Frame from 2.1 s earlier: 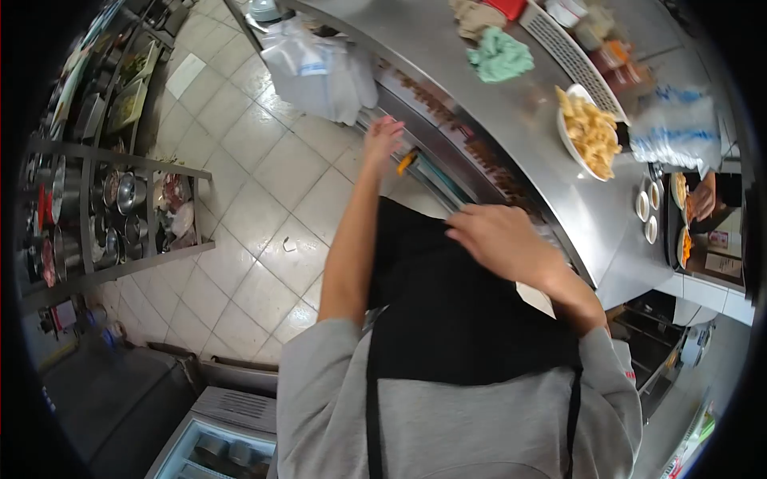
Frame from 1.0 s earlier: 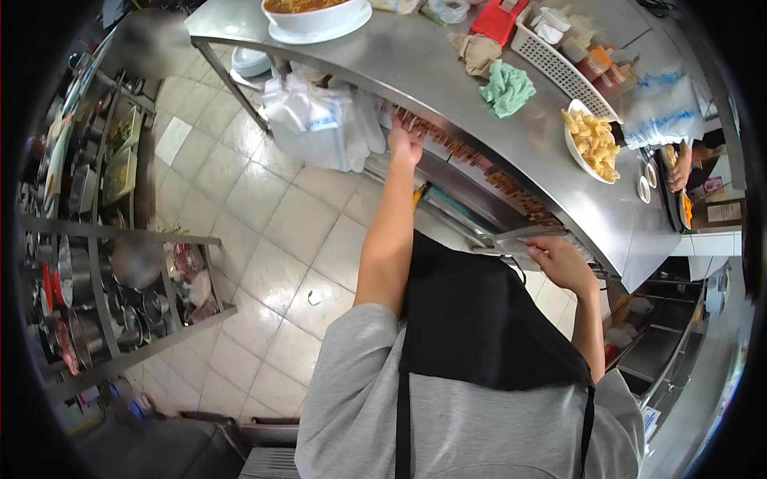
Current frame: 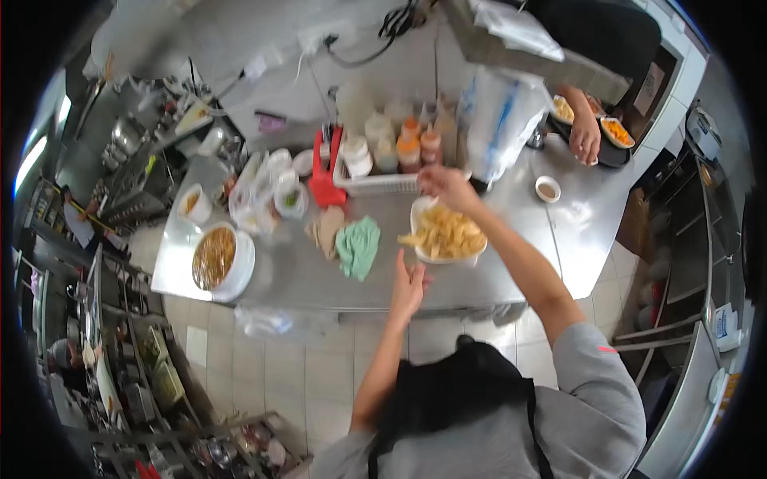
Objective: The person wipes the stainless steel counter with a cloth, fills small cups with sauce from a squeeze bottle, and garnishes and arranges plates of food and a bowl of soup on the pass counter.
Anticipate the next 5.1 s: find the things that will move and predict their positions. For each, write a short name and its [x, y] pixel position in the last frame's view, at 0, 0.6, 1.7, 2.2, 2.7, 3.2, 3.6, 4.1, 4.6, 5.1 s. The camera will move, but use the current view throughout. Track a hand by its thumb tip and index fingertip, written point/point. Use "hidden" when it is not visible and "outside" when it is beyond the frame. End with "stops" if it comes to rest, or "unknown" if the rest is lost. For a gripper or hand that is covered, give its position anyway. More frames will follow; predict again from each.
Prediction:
wooden clothespin: [416, 177] [426, 192] stops
left hand: [421, 264]/[401, 252] [417, 254]/[410, 227] unknown
right hand: [425, 185]/[419, 179] [530, 208]/[524, 201] unknown

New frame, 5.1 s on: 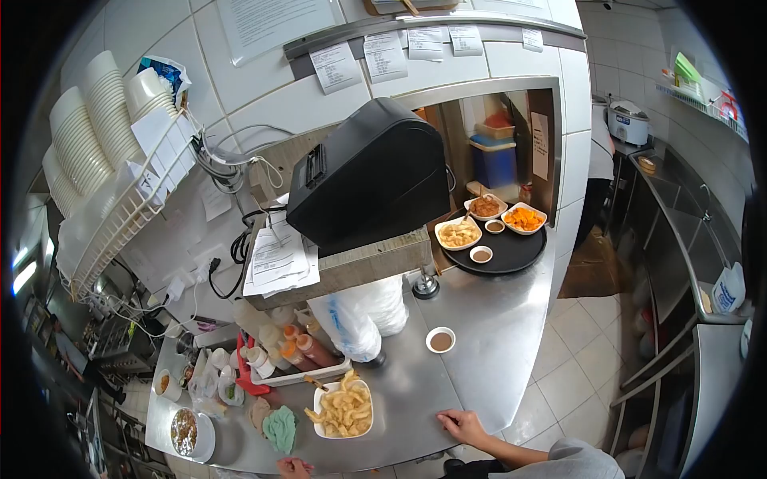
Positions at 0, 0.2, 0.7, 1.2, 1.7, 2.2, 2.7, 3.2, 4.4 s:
left hand: [294, 460]/[297, 461] [295, 457]/[298, 460] [297, 456]/[299, 459] [297, 456]/[298, 459] [292, 455]/[292, 454] [264, 478]/outside [196, 467]/[192, 464] [196, 453]/[196, 449] [212, 464]/[205, 461]
right hand: [442, 419]/[440, 416] [441, 419]/[439, 416] [441, 418]/[440, 416] [442, 418]/[440, 415] [442, 418]/[440, 416] [432, 417]/[430, 416] [250, 467]/[250, 463] [257, 451]/[257, 447] outside

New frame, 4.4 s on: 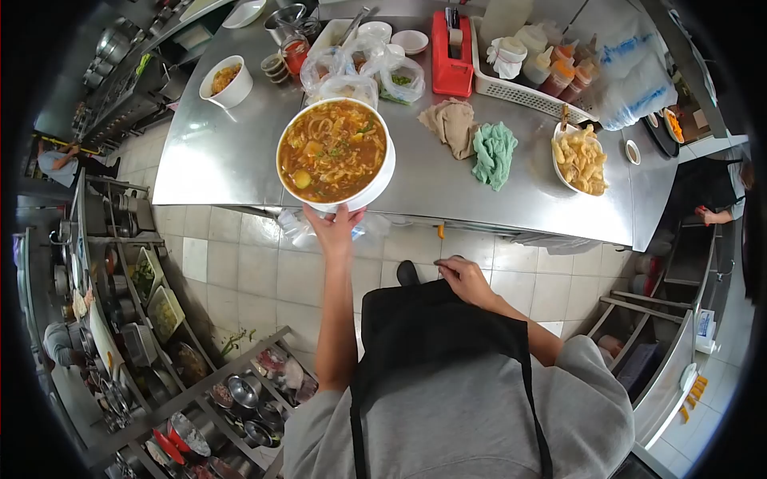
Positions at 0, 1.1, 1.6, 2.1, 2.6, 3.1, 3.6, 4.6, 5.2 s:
large white bowl of soup on a white plate: [334, 153] [396, 151] [396, 151] [396, 151] [396, 151] [397, 153] [398, 152] [414, 163] [425, 165]
green cloth: [494, 154] [494, 154] [494, 154] [494, 154] [494, 154] [494, 154] [494, 154] [474, 195] [356, 202]
wooden clothespin: hidden hidden hidden [419, 255] [490, 191] [470, 159] [465, 160] hidden hidden
left hand: [341, 203]/[309, 198] [402, 229]/[404, 219] [405, 212]/[400, 197] [399, 256]/[399, 253] [338, 208]/[337, 197] [335, 130]/[348, 145] [347, 124]/[356, 135] [374, 182]/[375, 162] [345, 190]/[354, 178]
right hand: [447, 268]/[444, 261] [466, 272]/[464, 268] [487, 269]/[483, 265] [447, 277]/[439, 263] [486, 202]/[487, 190] [473, 157]/[485, 153] [460, 192]/[461, 184] [452, 220]/[465, 213] [364, 231]/[373, 215]

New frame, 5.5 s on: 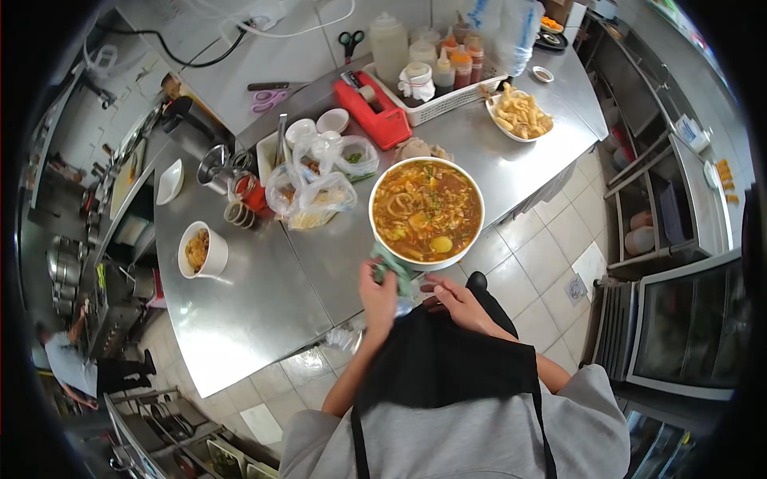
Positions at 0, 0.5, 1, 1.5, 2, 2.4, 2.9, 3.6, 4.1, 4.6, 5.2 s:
large white bowl of soup on a white plate: [427, 212] [427, 211] [428, 212] [458, 218] [582, 145] [605, 102] [586, 72] [577, 58] stops
green cloth: [393, 271] [507, 188] [486, 165] stops
wooden clothespin: hidden hidden hidden hidden [561, 94] [585, 68] [564, 49] [544, 47] [544, 47] hidden hidden
wooden clothespin: hidden hidden hidden hidden [537, 47] [537, 47] [537, 47] [537, 47] [541, 39] [551, 59] [567, 98]
left hand: [394, 271]/[387, 263] [355, 224]/[365, 223] [367, 182]/[388, 196] [395, 192]/[412, 206] [538, 117]/[540, 137] [573, 83]/[574, 94] [563, 64]/[566, 76] [581, 84]/[570, 91] [590, 88]/[573, 87] [594, 93]/[583, 91] [580, 139]/[570, 133]
right hand: [436, 290]/[426, 280] [508, 188]/[506, 180] [487, 205]/[466, 211] [523, 202]/[500, 212] [619, 132]/[598, 145] [628, 92]/[614, 101] [601, 63]/[590, 73] [545, 47]/[539, 45] [545, 40]/[543, 40] [616, 92]/[611, 92] [571, 101]/[568, 99]

